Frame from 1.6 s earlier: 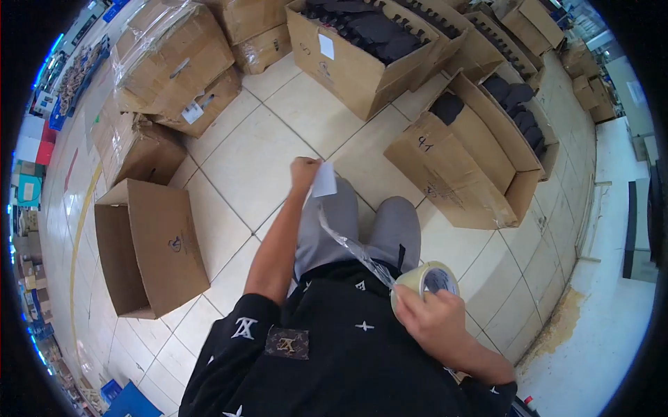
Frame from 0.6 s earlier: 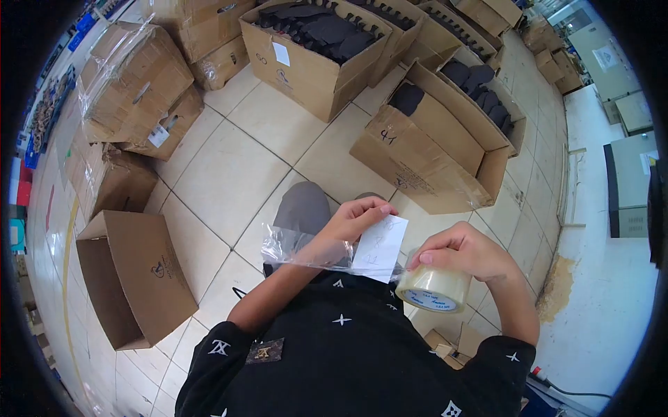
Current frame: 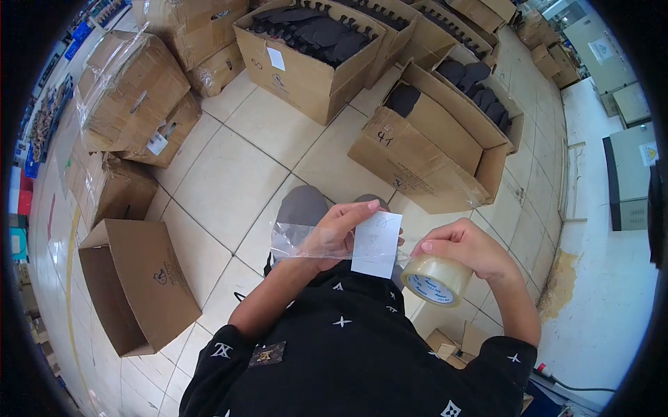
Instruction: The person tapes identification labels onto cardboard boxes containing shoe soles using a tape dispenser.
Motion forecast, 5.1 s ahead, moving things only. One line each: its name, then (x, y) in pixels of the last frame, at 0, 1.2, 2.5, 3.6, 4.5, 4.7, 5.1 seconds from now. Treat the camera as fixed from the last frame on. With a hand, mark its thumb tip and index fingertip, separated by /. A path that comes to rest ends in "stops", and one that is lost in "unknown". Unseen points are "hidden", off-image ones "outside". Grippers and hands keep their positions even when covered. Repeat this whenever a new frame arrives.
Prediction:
clear packing tape roll: (436, 279) (444, 292) (466, 286) (515, 276) (452, 250) (438, 242) (432, 182)
white paper label marked 41: (377, 244) (374, 260) (324, 277) (279, 299) (423, 164) (424, 162) (423, 157)
left hand: (373, 202)/(391, 219) (320, 252)/(354, 254) (290, 273)/(297, 270) (248, 211)/(263, 215) (427, 164)/(416, 158) (430, 160)/(418, 154) (426, 154)/(419, 149)
right hand: (424, 246)/(415, 255) (430, 259)/(419, 267) (458, 318)/(461, 227) (499, 342)/(494, 332) (461, 240)/(461, 240) (436, 223)/(436, 225) (424, 169)/(424, 171)

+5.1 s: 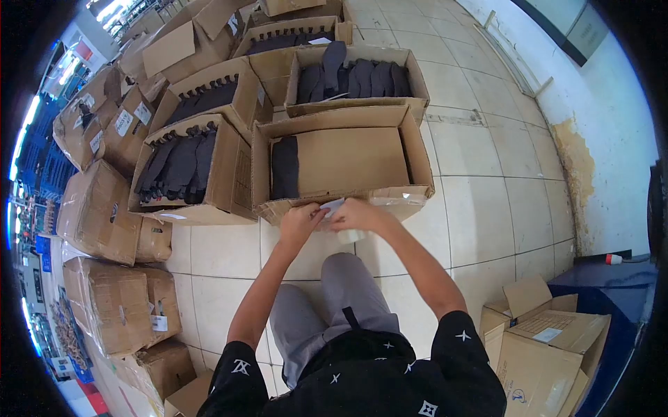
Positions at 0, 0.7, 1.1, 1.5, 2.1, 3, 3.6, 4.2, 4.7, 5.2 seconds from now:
clear packing tape roll: (351, 234) (366, 232) (363, 217) (359, 222) (308, 254) (289, 227) (277, 223) (277, 224) (319, 211) (416, 214)
left hand: (326, 213)/(318, 210) (315, 216)/(321, 206) (272, 228)/(277, 220) (319, 236)/(322, 227) (281, 206)/(284, 193) (269, 195)/(280, 199) (262, 189)/(280, 194) (265, 188)/(280, 194) (267, 186)/(281, 194) (274, 187)/(283, 195)
right hand: (331, 232)/(338, 228) (342, 226)/(346, 222) (338, 212)/(346, 209) (336, 217)/(344, 214) (304, 282)/(304, 277) (284, 258)/(279, 250) (280, 253)/(276, 247) (279, 248)/(271, 248) (311, 236)/(305, 234) (400, 237)/(396, 236)

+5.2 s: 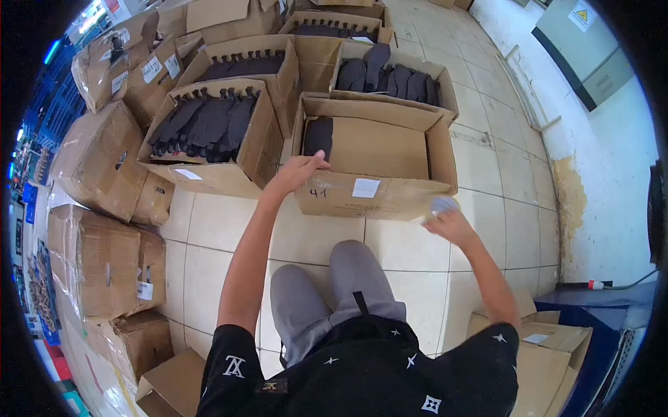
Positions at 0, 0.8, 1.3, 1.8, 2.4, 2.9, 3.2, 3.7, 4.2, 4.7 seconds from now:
clear packing tape roll: (443, 207) (500, 316) (493, 315) (564, 233) (602, 150) (546, 89) (509, 62) (454, 34) (452, 49) (455, 36)
white paper label marked 41: (365, 188) (366, 209) hidden hidden hidden hidden hidden hidden hidden hidden
open cardboard box marked 41: (376, 156) (371, 174) (372, 168) (341, 231) stops
white paper label marked 50: (375, 93) (375, 93) (375, 93) (375, 93) (375, 93) (375, 93) (375, 93) (375, 93) (375, 93) (404, 96)
left hand: (325, 157)/(325, 168) (326, 204)/(323, 196) (357, 240)/(358, 230) (407, 369)/(398, 363) (533, 97)/(529, 109) (489, 103)/(485, 114) (509, 139)/(507, 142) (440, 109)/(437, 124) (451, 102)/(452, 112) (409, 96)/(404, 96)
right hand: (426, 227)/(423, 224) (525, 312)/(514, 312) (503, 292)/(497, 297) (599, 305)/(591, 317) (600, 136)/(598, 142) (562, 106)/(561, 110) (505, 53)/(504, 54) (449, 22)/(445, 25) (449, 38)/(445, 41) (460, 26)/(455, 27)

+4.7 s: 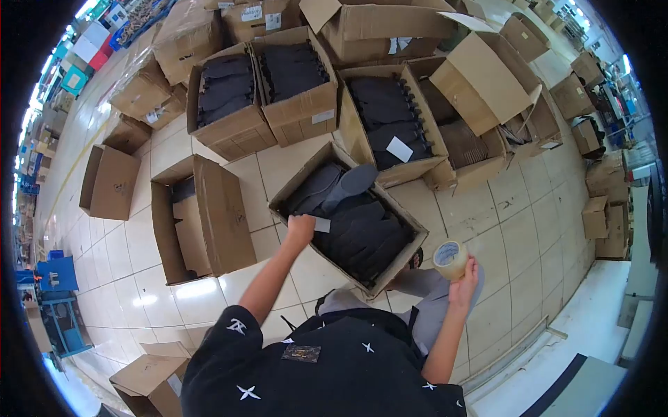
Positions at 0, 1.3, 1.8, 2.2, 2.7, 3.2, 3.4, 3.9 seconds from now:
clear packing tape roll: (451, 260) (470, 279) (471, 277) (472, 277) (470, 274) (468, 272) (468, 269) (431, 295)
white paper label marked 50: (318, 224) (309, 231) (300, 230) (333, 227) (407, 258) (355, 269) (339, 282) (375, 270)
dark gray shoe sole: (350, 187) (347, 188) (334, 200) (355, 201) hidden hidden hidden hidden
left hand: (308, 229)/(307, 224) (318, 218)/(318, 213) (310, 224)/(310, 221) (330, 222)/(333, 218) (400, 287)/(416, 248) (348, 270)/(354, 270) (337, 281)/(337, 279) (367, 278)/(373, 259)
right hand: (473, 261)/(470, 254) (488, 291)/(488, 282) (490, 288)/(489, 280) (492, 287)/(491, 279) (490, 283)/(489, 275) (486, 279)/(486, 267) (490, 278)/(486, 267) (445, 289)/(441, 287)

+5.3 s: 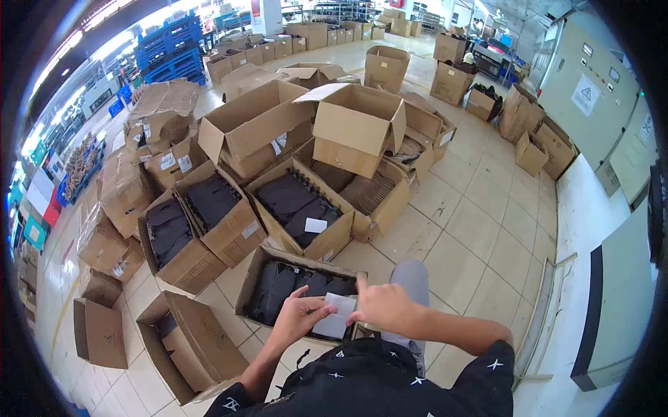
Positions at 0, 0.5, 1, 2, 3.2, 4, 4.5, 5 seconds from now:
clear packing tape roll: hidden (360, 333) (362, 324) (366, 305) (432, 400) outside (422, 415) (422, 414)
white paper label marked 50: (334, 315) (312, 310) (256, 332) (318, 345) hidden hidden (392, 400) (388, 410)
left hand: (334, 311)/(333, 310) (308, 310)/(310, 306) (257, 326)/(261, 328) (316, 340)/(318, 335) (406, 362)/(402, 344) (418, 381)/(412, 362) (395, 408)/(386, 389) outside/(372, 400)
right hand: (346, 324)/(362, 281) (371, 351)/(353, 303) (361, 342)/(361, 307) (343, 321)/(353, 318) outside/(416, 410) outside outside outside

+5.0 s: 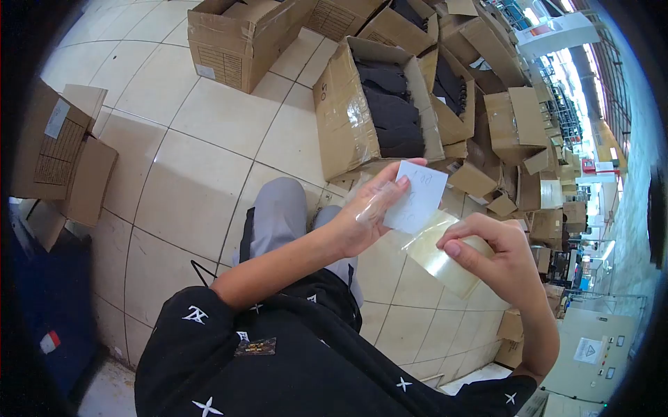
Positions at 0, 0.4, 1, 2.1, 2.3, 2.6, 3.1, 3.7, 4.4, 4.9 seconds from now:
clear packing tape roll: (449, 253) (437, 274) (432, 272) (449, 293) (447, 291) (363, 291) (337, 282) (357, 293) stops
white paper label marked 50: (415, 197) (395, 235) (388, 237) (359, 221) (350, 230) (290, 251) (284, 271) (296, 275) (273, 260) (274, 256)
left hand: (410, 176)/(419, 163) (396, 220)/(404, 202) (388, 226)/(397, 202) (352, 210)/(355, 213) (333, 209)/(336, 212) (277, 236)/(279, 236) (266, 268)/(266, 262) (279, 270)/(278, 266) (270, 260)/(270, 252) (263, 259)/(275, 249)
right hand: (448, 248)/(448, 241) (434, 277)/(435, 269) (427, 285)/(429, 277) (438, 297)/(442, 282) (431, 293)/(434, 272) (357, 293)/(364, 251) (308, 273)/(317, 277) (303, 235)/(276, 251) (281, 243)/(273, 250) (277, 238)/(269, 244)

